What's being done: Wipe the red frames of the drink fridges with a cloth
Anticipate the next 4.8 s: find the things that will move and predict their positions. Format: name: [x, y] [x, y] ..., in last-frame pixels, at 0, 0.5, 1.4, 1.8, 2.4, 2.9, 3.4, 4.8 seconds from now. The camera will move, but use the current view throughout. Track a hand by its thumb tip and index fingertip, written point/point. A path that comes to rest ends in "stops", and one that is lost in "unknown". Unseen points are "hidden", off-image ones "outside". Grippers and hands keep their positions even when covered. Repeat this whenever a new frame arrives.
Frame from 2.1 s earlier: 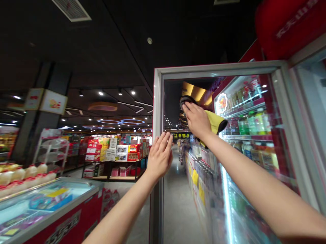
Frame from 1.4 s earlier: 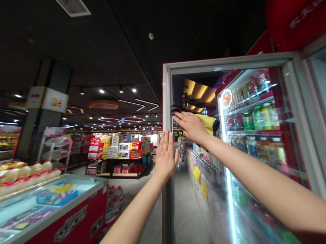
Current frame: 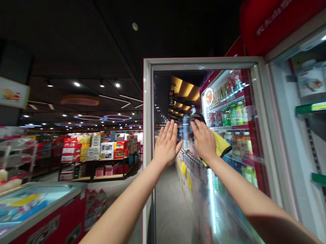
yellow and grey cloth: [212, 140] [229, 149] [252, 135] [267, 134] [282, 137] [282, 132] [280, 142] [246, 148]
glass fridge door: [209, 180] [202, 177] [208, 170] [205, 165] [201, 159] [200, 157] [201, 160] [205, 170]
left hand: [181, 141]/[177, 124] [191, 144]/[187, 126] [190, 141]/[190, 126] [203, 140]/[198, 123] [209, 141]/[204, 122] [212, 142]/[206, 122] [213, 142]/[206, 122] [205, 142]/[200, 126]
right hand: [195, 133]/[188, 121] [213, 137]/[208, 123] [231, 127]/[229, 114] [248, 127]/[246, 114] [262, 133]/[255, 120] [263, 126]/[258, 112] [258, 136]/[254, 122] [232, 137]/[231, 125]

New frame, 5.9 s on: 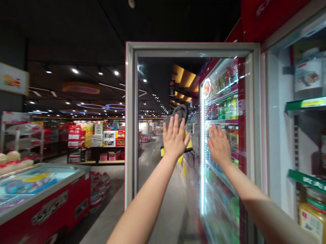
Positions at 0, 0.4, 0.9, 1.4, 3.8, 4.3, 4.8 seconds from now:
yellow and grey cloth: [177, 130] [170, 139] [150, 141] [141, 150] [171, 168] [179, 168] [188, 158]
left hand: [189, 139]/[185, 123] [179, 147]/[178, 132] [155, 142]/[151, 130] [141, 157]/[145, 144] [174, 174]/[179, 161] [184, 173]/[191, 161] [193, 164]/[199, 151]
right hand: [208, 140]/[209, 127] [205, 142]/[209, 127] [205, 143]/[209, 129] [205, 144]/[208, 130] [208, 145]/[209, 130] [208, 141]/[207, 127] [243, 153]/[233, 140]

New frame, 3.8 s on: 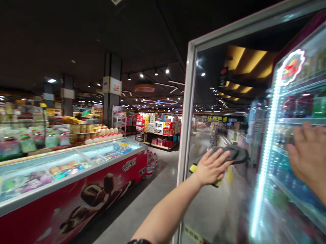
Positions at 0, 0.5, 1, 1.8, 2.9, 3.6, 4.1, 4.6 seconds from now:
yellow and grey cloth: [222, 161] [232, 165] [248, 157] [296, 131] outside outside outside outside
glass fridge door: [242, 166] [262, 171] [257, 171] [246, 171] [242, 160] [247, 162] [250, 169] [248, 168]
left hand: [224, 169]/[233, 157] [238, 172]/[251, 161] [253, 165]/[269, 153] [319, 149]/outside outside outside outside outside
right hand: [288, 147]/[295, 126] [291, 142]/[292, 122] outside outside outside outside outside outside

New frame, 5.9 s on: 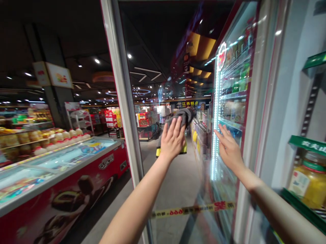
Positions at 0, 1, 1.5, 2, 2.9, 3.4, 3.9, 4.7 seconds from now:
yellow and grey cloth: [176, 130] [145, 140] [138, 144] [150, 155] [166, 160] [184, 160] [198, 157] [222, 139]
left hand: [182, 139]/[186, 127] [147, 145]/[152, 132] [142, 150]/[142, 137] [157, 160]/[155, 147] [172, 162]/[178, 153] [189, 162]/[196, 155] [202, 163]/[211, 155] [227, 149]/[235, 140]
right hand: [221, 142]/[214, 130] [193, 147]/[183, 138] [193, 150]/[183, 142] [193, 149]/[183, 141] [219, 165]/[210, 155] [221, 166]/[213, 155] [228, 169]/[217, 157] [255, 176]/[247, 160]

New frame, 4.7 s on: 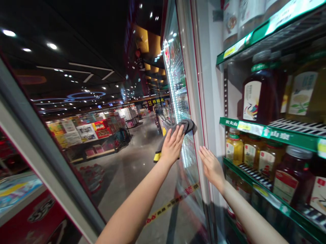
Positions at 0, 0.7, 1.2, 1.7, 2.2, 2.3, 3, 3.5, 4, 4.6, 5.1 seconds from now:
yellow and grey cloth: [175, 138] [186, 172] [170, 175] [151, 176] [144, 184] [132, 159] [100, 178] [88, 201] [84, 189] [104, 173] [112, 185]
glass fridge door: [138, 142] [143, 140] [142, 145] [140, 147] [138, 149] [140, 149] [145, 150] [140, 157] [140, 153] [146, 138] [151, 137]
left hand: [181, 146]/[185, 136] [192, 171]/[198, 164] [175, 176]/[182, 168] [155, 180]/[163, 170] [147, 183]/[159, 175] [138, 164]/[145, 153] [120, 182]/[113, 170] [93, 208]/[92, 191] [90, 194]/[88, 178] [104, 180]/[104, 167] [111, 189]/[112, 176]
right hand: [206, 162]/[197, 150] [213, 166]/[204, 153] [205, 169]/[195, 158] [191, 170]/[183, 162] [188, 171]/[179, 162] [187, 170]/[179, 161] [175, 172]/[166, 165] [161, 182]/[149, 177] [158, 181]/[146, 176] [152, 177]/[142, 170] [157, 185]/[147, 180]

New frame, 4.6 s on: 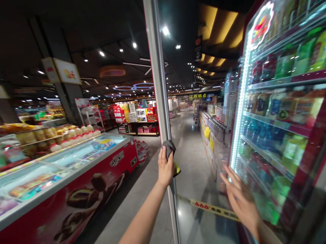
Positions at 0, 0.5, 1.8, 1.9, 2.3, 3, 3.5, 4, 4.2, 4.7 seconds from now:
yellow and grey cloth: [170, 157] [173, 170] [188, 186] [187, 189] [202, 186] [203, 190] [219, 196] [242, 208] [258, 195] [303, 204]
glass fridge door: [224, 136] [226, 135] [236, 198] [235, 198] [234, 196] [230, 196] [227, 194] [223, 191] [221, 192] [224, 202]
left hand: [168, 163]/[173, 152] [170, 172]/[175, 163] [191, 188]/[191, 180] [192, 191]/[190, 182] [204, 187]/[201, 179] [208, 193]/[208, 184] [224, 199]/[228, 191] [245, 212]/[258, 208] [269, 205]/[280, 197] [314, 219]/outside
right hand: [228, 188]/[221, 176] [232, 200]/[222, 189] [241, 206]/[234, 201] [241, 206]/[233, 200] [240, 206]/[233, 199] [257, 217]/[249, 209] [271, 219]/[261, 210] [288, 227]/[275, 214] [293, 229]/[276, 214] outside/[324, 238]

